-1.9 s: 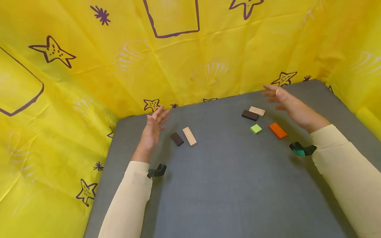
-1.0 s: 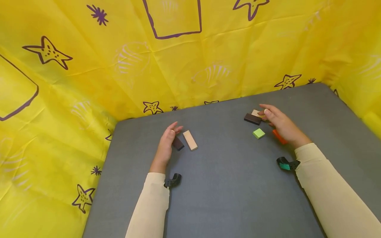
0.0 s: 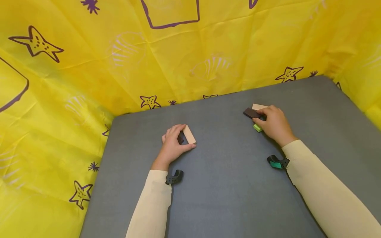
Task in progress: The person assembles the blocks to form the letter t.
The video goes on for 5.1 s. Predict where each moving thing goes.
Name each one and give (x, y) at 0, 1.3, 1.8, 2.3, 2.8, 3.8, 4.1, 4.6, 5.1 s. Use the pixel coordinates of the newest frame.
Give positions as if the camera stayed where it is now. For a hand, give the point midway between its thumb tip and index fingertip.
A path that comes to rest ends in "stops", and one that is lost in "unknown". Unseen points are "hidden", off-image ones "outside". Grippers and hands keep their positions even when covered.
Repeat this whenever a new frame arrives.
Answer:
light wooden block: (189, 135) (215, 144) (222, 150) stops
dark brown block: (251, 114) (252, 114) (251, 115) (240, 121) (230, 133) (225, 133) stops
left hand: (189, 135) (215, 145) (222, 151) (219, 150) (219, 150) (219, 149) (212, 140) (180, 125) (158, 123)
right hand: (255, 116) (256, 117) (255, 117) (244, 123) (233, 133) (228, 132) stops

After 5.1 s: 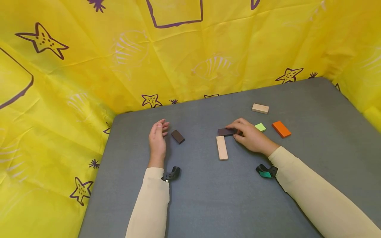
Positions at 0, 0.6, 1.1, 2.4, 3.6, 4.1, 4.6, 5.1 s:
dark brown block: (178, 137) (178, 137) (182, 134) (200, 133) (210, 133) stops
left hand: (159, 122) (172, 130) (180, 134) (199, 133) (209, 133) (210, 134) (210, 134) (216, 135)

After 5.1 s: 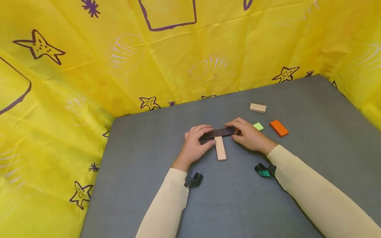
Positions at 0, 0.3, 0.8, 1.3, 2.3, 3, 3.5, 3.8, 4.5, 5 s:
dark brown block: (208, 135) (210, 143) (210, 143) (210, 143) hidden hidden hidden hidden hidden hidden
light wooden block: (258, 108) (258, 108) (258, 108) (258, 108) (258, 108) (258, 108) (258, 108) (252, 111) (251, 111) (245, 111)
left hand: (213, 136) (220, 141) stops
right hand: (227, 131) (227, 130) (235, 115) (251, 103) (266, 104) (260, 111) (258, 111) (255, 110) (253, 111) (248, 110)

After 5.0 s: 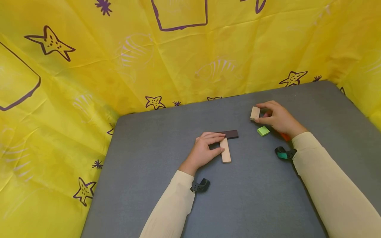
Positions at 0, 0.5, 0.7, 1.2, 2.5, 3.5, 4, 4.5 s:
light wooden block: (255, 114) (246, 113) (241, 115) (230, 119) (221, 124) stops
right hand: (255, 113) (246, 114) (241, 115) (230, 119) (222, 122) (219, 122) (219, 122) (221, 118)

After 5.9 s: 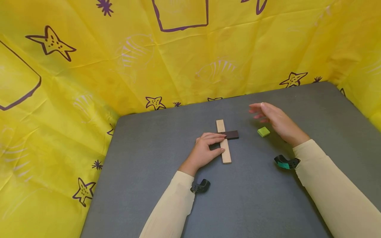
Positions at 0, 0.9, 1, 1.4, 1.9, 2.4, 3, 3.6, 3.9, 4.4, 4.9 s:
lime green square block: (263, 132) (263, 132) (263, 132) (264, 131) (263, 131) (262, 131) (261, 129) (253, 132) (247, 137) (241, 147) (241, 159)
right hand: (254, 105) (268, 120) (266, 123) (264, 131) (264, 130) (264, 133) (263, 129) (254, 133) (248, 138) (243, 149) (242, 160)

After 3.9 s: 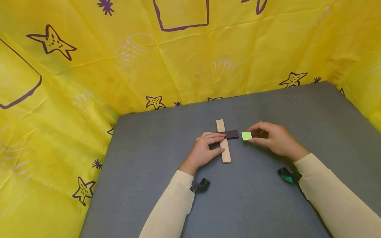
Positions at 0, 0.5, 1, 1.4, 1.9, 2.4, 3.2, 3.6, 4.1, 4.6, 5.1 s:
lime green square block: (246, 136) (241, 146) (241, 158) (237, 164) (237, 166) (234, 167) (231, 168) stops
right hand: (248, 138) (243, 148) (242, 160) (238, 167) (239, 167) (235, 169) (233, 170) (233, 170) (233, 170) (233, 169) (238, 157)

